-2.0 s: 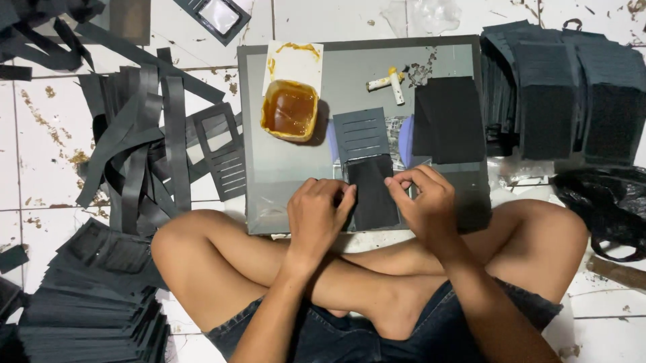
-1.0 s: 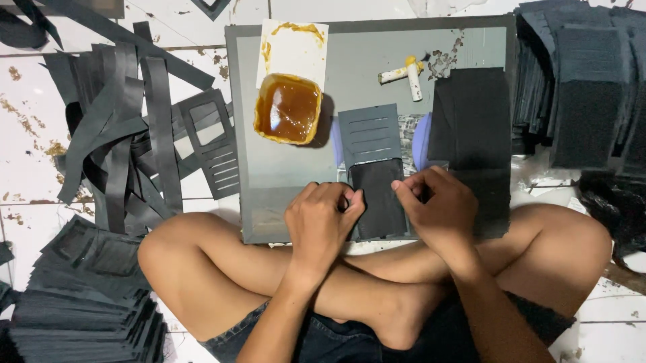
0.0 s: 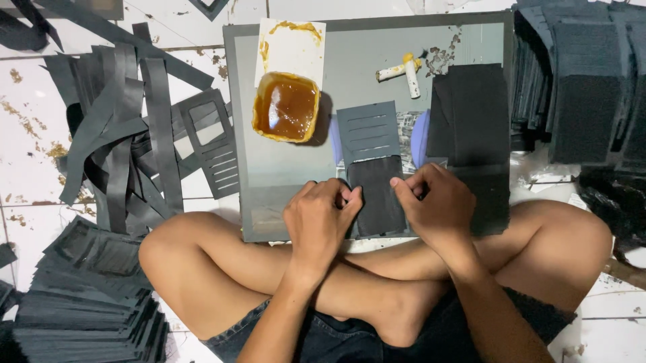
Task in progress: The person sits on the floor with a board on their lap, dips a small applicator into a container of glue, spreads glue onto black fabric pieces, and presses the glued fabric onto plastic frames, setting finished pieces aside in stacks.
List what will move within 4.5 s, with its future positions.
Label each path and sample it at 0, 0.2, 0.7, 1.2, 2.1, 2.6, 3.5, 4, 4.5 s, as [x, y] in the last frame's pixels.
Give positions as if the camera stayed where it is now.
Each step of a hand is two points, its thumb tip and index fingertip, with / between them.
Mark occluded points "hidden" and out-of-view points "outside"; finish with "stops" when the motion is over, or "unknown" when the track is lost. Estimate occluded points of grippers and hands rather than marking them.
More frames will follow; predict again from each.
black fabric piece: [378, 196] [378, 195] [381, 194] [380, 193] [379, 193] [380, 193] [379, 182] stops
left hand: [359, 194]/[344, 203] [358, 192]/[345, 204] [353, 191]/[351, 188] [357, 190]/[361, 171] [355, 192]/[362, 166] [352, 192]/[362, 167] [341, 182]/[360, 163] [346, 176]/[361, 154] [347, 177]/[360, 155]
right hand: [394, 186]/[412, 195] [398, 183]/[413, 195] [403, 179]/[405, 168] [398, 182]/[391, 169] [392, 182]/[383, 161] [402, 179]/[394, 159] [355, 230]/[354, 187] [352, 252]/[362, 208] [372, 266]/[375, 229]

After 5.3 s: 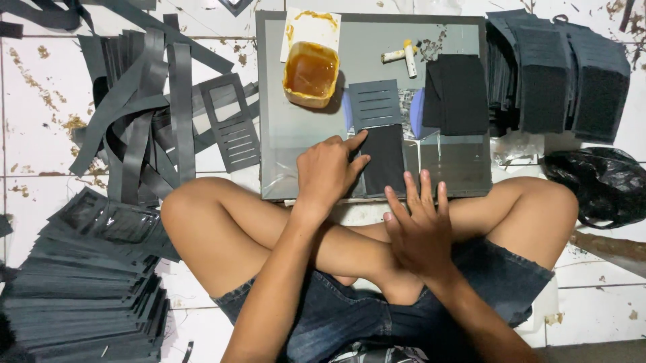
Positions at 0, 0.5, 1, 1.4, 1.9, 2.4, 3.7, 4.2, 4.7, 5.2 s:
left hand: [363, 161]/[361, 137] [364, 172]/[364, 137] [364, 174]/[364, 136] [364, 174]/[363, 136] [366, 173]/[365, 133] [365, 174]/[364, 134] [365, 174]/[363, 134] [364, 172]/[365, 132] [346, 152]/[358, 132] [346, 155]/[357, 135]
right hand: [386, 214]/[384, 188] [373, 216]/[374, 185] [366, 221]/[368, 190] [390, 214]/[400, 184] [396, 208]/[410, 177] [386, 194]/[398, 160] [395, 149]/[396, 124] [397, 148]/[401, 121] [361, 167]/[360, 135] [358, 216]/[360, 177]

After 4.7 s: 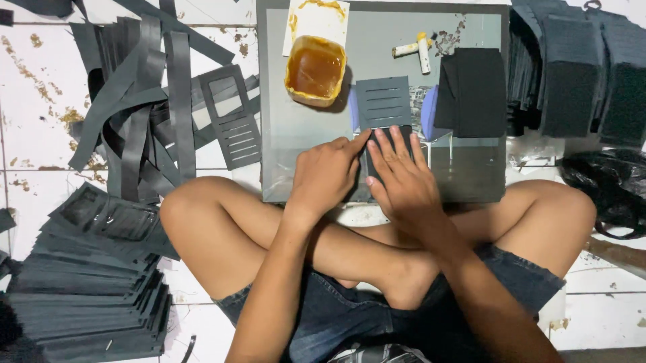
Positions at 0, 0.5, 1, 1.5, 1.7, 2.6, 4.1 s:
gray slotted wallet frame: [385, 115] [385, 115] [385, 115] [389, 125] [383, 140] [487, 123] hidden
black fabric piece: [384, 159] [387, 160] [392, 169] [397, 178] [400, 191] [525, 187] hidden
left hand: [352, 160]/[366, 138] [353, 162]/[365, 140] [351, 168]/[369, 135] [375, 226]/[349, 166] [373, 226]/[344, 184] [362, 207]/[366, 191] [417, 253]/[436, 220]
right hand: [368, 176]/[368, 142] [364, 225]/[367, 185] [405, 237]/[403, 219] [411, 214]/[420, 196] [424, 214]/[427, 199] [566, 235]/[562, 193] [485, 191]/[424, 172]

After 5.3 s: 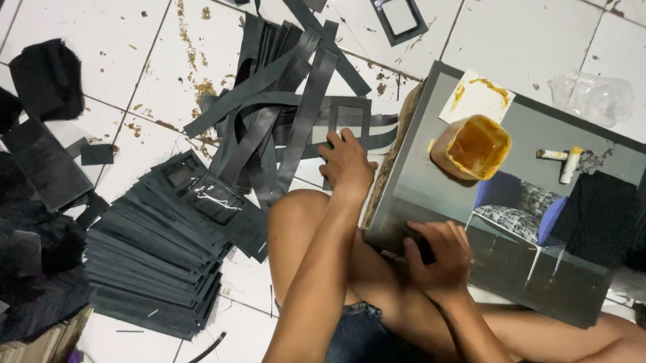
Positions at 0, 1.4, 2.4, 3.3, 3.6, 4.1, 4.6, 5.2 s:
gray slotted wallet frame with window: [347, 139] [549, 254] [540, 239] stops
white glue applicator stick: [570, 165] [570, 165] [575, 173] [483, 154] [503, 163] [526, 202] [612, 280] [545, 241]
left hand: [375, 163]/[347, 140] [561, 326]/[603, 301] [482, 243]/[501, 210] [497, 235]/[496, 223] [493, 237]/[502, 216] [492, 240]/[503, 213] stops
right hand: [405, 239]/[408, 222] [530, 257]/[526, 241] [565, 186]/[581, 175] [484, 157]/[488, 148] [521, 155]/[517, 158] [533, 206]/[535, 198] [634, 279]/[617, 272] [546, 252]/[556, 246]

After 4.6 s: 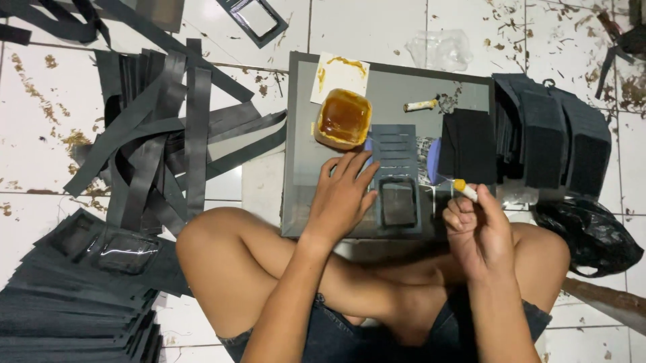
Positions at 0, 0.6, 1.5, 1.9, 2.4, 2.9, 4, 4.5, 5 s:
white glue applicator stick: [468, 192] [430, 171] [387, 167] [374, 170] [370, 221] [406, 226] [302, 118] [359, 139] [468, 172]
left hand: [375, 193]/[378, 162] [374, 193]/[375, 162] [375, 195]/[375, 161] [365, 189]/[374, 160] [357, 182]/[371, 162] [358, 189]/[371, 164] [361, 187]/[363, 178] [360, 187]/[370, 163] [359, 184]/[373, 162]
right hand: [481, 185]/[469, 184] [423, 186]/[429, 178] [387, 186]/[387, 180] [385, 179]/[381, 176] [382, 227]/[383, 222] [422, 223]/[420, 218] [343, 115]/[353, 116] [389, 134]/[386, 130] [471, 170]/[472, 161]

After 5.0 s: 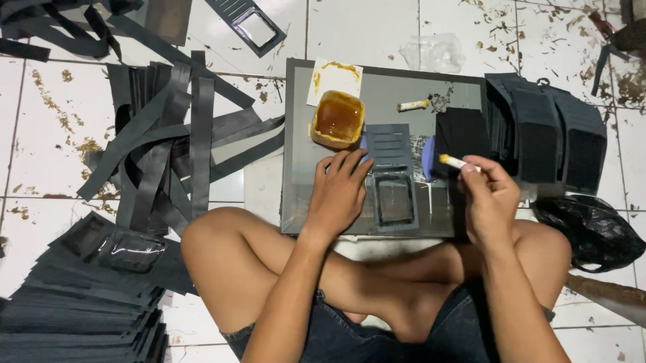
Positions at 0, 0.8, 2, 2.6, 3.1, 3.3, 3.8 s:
white glue applicator stick: [457, 163] [425, 180] [383, 239] [417, 232] [405, 237] [408, 227] [404, 233]
right hand: [468, 168]/[469, 159] [427, 182]/[427, 178] [383, 241]/[383, 235] [421, 230]/[421, 229] [409, 239]/[410, 233] [407, 229]/[408, 225] [402, 231]/[403, 230]

